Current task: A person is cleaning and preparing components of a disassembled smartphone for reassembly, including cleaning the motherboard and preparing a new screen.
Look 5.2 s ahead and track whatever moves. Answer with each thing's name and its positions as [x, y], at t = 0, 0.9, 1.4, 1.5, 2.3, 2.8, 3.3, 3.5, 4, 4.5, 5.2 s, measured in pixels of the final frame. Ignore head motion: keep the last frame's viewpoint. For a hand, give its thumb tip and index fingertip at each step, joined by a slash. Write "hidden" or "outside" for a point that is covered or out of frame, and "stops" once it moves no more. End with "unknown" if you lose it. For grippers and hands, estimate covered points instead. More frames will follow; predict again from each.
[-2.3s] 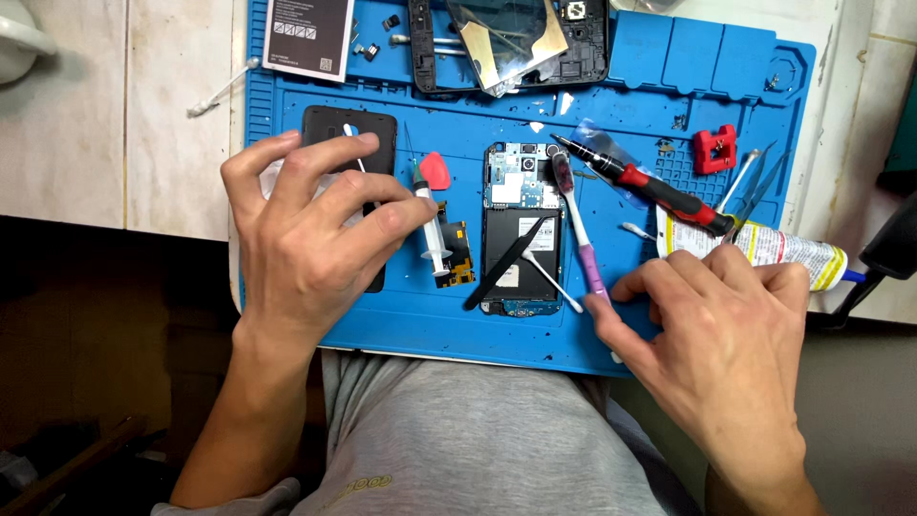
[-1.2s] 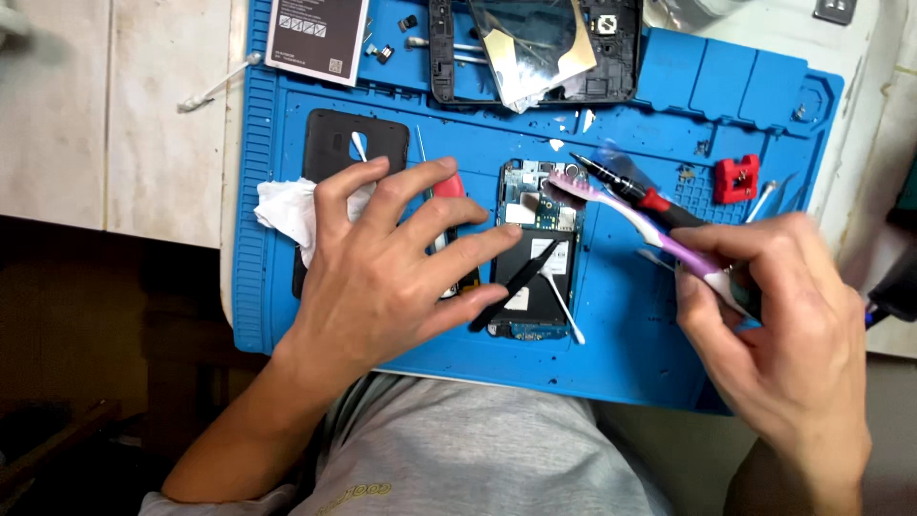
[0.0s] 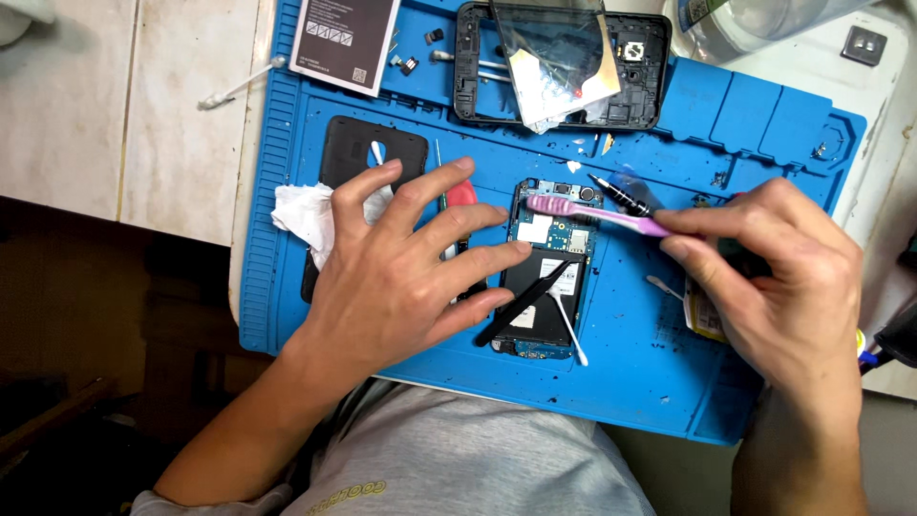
pink and white toothbrush: [642, 225] [631, 235] [631, 240] [637, 230] [631, 239] [681, 218] [573, 239] [614, 261] [555, 227] [507, 250] [511, 262]
left hand: [513, 282]/[515, 254] [510, 278]/[515, 253] [511, 277]/[515, 254] [511, 276]/[515, 255] [510, 276]/[516, 256] [511, 282]/[515, 255] [569, 313]/[560, 251] [574, 310]/[582, 267] [525, 269]/[531, 234] [476, 282]/[485, 252] [503, 286]/[494, 266]
right hand: [667, 236]/[670, 210] [654, 247]/[656, 224] [653, 252]/[654, 229] [660, 240]/[665, 218] [650, 253]/[653, 232] [715, 227]/[715, 213] [604, 350]/[584, 297] [585, 340]/[568, 306] [596, 324]/[634, 322] [571, 331]/[610, 334] [569, 326]/[609, 339]

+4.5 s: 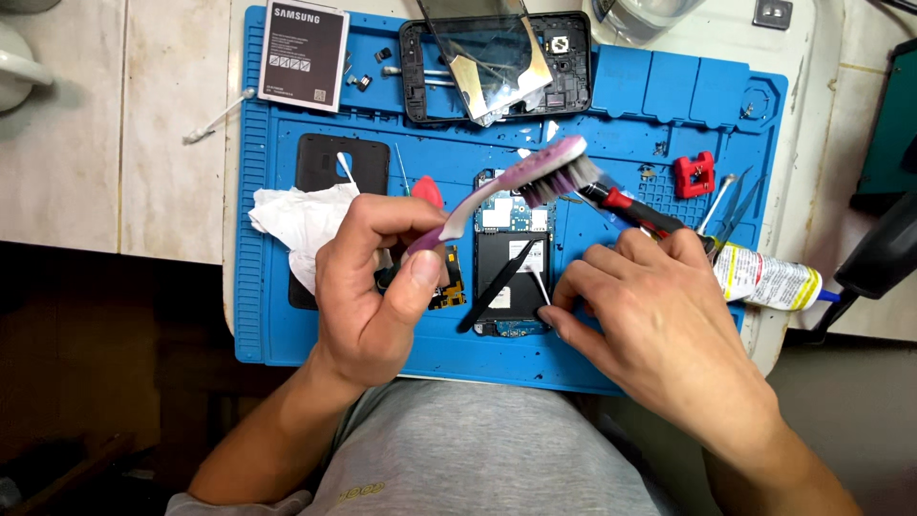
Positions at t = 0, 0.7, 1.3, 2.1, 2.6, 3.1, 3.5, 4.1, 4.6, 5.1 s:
pink and white toothbrush: [456, 225] [465, 239] [472, 245] [491, 259] [453, 237] [471, 246] [483, 255] [477, 230] [495, 245] [513, 256]
white cotton swab: [545, 294] [549, 291] [550, 285] [533, 327] [531, 301] [536, 309] [536, 291] [565, 276] [585, 270] [573, 273]
left hand: [429, 255]/[439, 231] [460, 261]/[451, 245] [471, 268]/[468, 250] [524, 297]/[527, 286] [505, 273]/[518, 250] [518, 293]/[525, 277] [523, 291]/[532, 275] [531, 265]/[532, 251] [544, 270]/[542, 254] [537, 270]/[529, 250]
right hand: [543, 308]/[581, 306] [540, 303]/[580, 311] [550, 284]/[582, 300] [532, 328]/[557, 350] [527, 318]/[544, 336] [534, 321]/[545, 342] [537, 306]/[557, 322] [558, 282]/[571, 295] [575, 277]/[590, 279] [569, 280]/[575, 275]

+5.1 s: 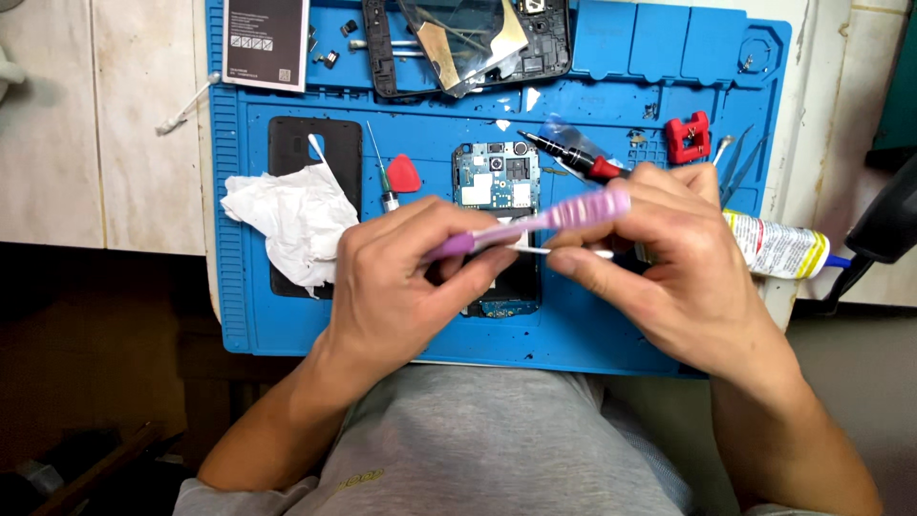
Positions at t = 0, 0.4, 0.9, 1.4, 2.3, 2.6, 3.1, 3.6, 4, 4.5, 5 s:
pink and white toothbrush: [487, 236] [473, 293] [497, 293] [500, 288] [497, 283] stops
white cotton swab: [552, 251] [540, 192] [504, 173] [493, 178] [487, 169] [481, 186] [482, 177] [490, 177] [486, 178] stops
left hand: [513, 250]/[503, 229] [488, 292]/[476, 272] [507, 296]/[478, 271] [507, 283]/[476, 269] [506, 282]/[465, 271] stops
right hand: [549, 258]/[555, 253] [550, 201]/[554, 191] [511, 182]/[526, 174] [501, 191]/[502, 177] [494, 167]/[498, 161] [497, 189]/[498, 181] [491, 178]/[502, 171] [500, 184]/[509, 172] [496, 184]/[507, 180] [496, 181]/[511, 183] [489, 184]/[501, 175]

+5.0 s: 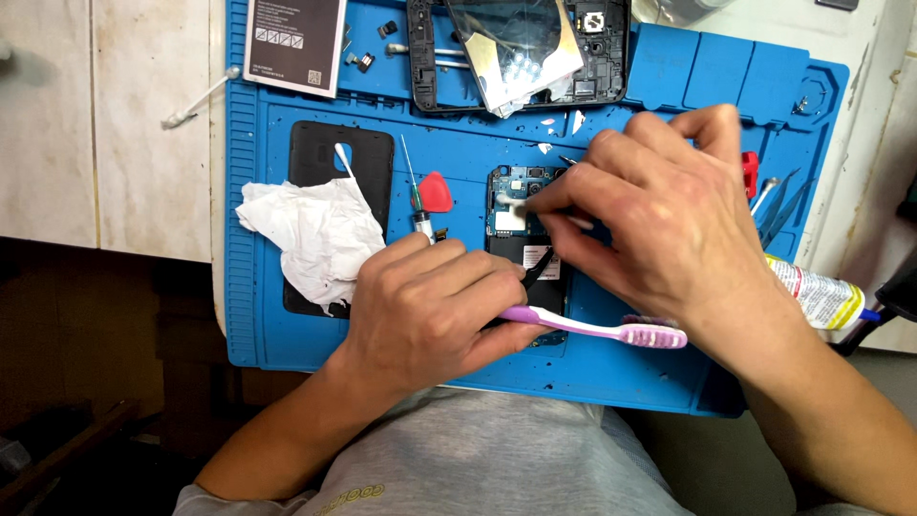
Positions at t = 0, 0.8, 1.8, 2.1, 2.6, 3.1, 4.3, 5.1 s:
pink and white toothbrush: [545, 317] [511, 302] [408, 246] [403, 249] [476, 299] [641, 216] [625, 224] [626, 223]
white cotton swab: [530, 211] [592, 200] [555, 287] [554, 306] stops
left hand: [559, 319]/[501, 298] [531, 303]/[515, 285] [454, 278]/[506, 246] [453, 281]/[506, 245] [542, 336]/[568, 237] [529, 279]/[507, 265] [522, 270]/[504, 272] [544, 294]/[493, 277]
right hand: [532, 208]/[545, 200] [592, 232]/[594, 182] [562, 315]/[571, 320] [546, 331]/[568, 295] [565, 344]/[540, 297] [680, 239]/[665, 210] [662, 244]/[657, 222] [666, 239]/[658, 222]

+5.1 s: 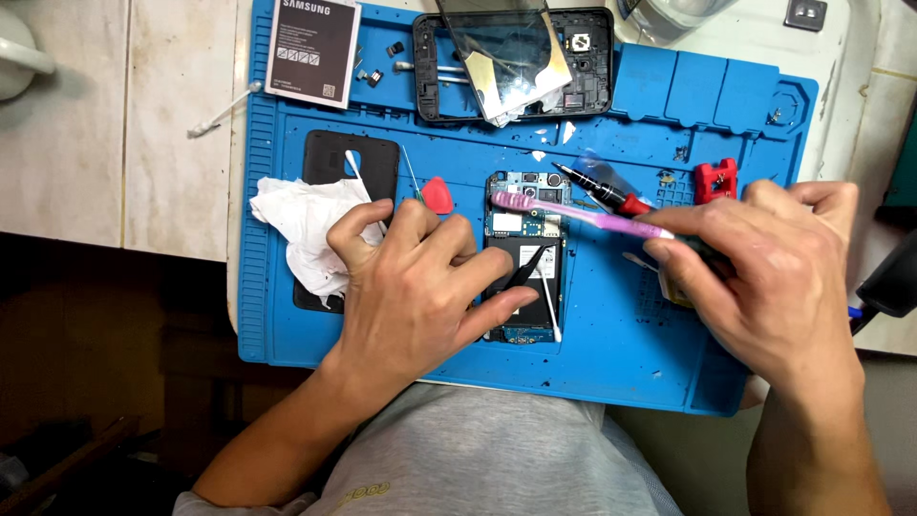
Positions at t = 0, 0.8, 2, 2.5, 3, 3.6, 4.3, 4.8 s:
pink and white toothbrush: [616, 224] [610, 228] [658, 232] [640, 255] [650, 314] [603, 316] [591, 312] [591, 312]
black and gold flex cable piece: [463, 282] [463, 282] [463, 282] [463, 282] [463, 282] [469, 281] [530, 293] [630, 270]
left hand: [540, 288]/[492, 272] [545, 354]/[484, 270] [468, 234]/[423, 291] [478, 308]/[459, 265] [454, 237]/[437, 230] [456, 231]/[452, 239] [500, 276]/[486, 273] [520, 295]/[516, 253]
right hand: [653, 237]/[647, 222] [646, 239]/[650, 225] [680, 288]/[695, 248] [627, 355]/[642, 298] [645, 343]/[656, 363] [554, 361]/[580, 342] [574, 354]/[588, 312] [637, 273]/[660, 292]

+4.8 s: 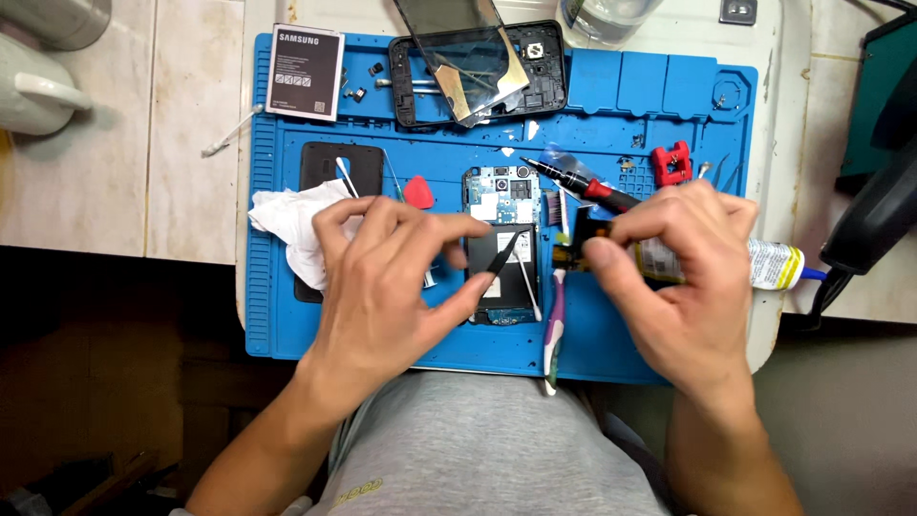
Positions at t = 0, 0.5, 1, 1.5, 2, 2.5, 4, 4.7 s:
white cotton swab: [527, 287] [527, 287] [527, 287] [527, 287] [523, 299] [517, 281] [479, 297] [504, 239]
black tweezers: [491, 271] [491, 265] [425, 249] hidden hidden hidden hidden hidden
left hand: [491, 273]/[480, 232] [504, 255]/[513, 220] [423, 226]/[417, 165] [533, 276]/[531, 249] [509, 250]/[510, 280] [493, 228]/[486, 272] [490, 240]/[459, 281] [500, 226]/[487, 259]
right hand: [588, 241]/[613, 258] [605, 235]/[626, 251] [590, 233]/[609, 251] [603, 230]/[624, 248] [600, 232]/[621, 248] [592, 234]/[615, 250] stops

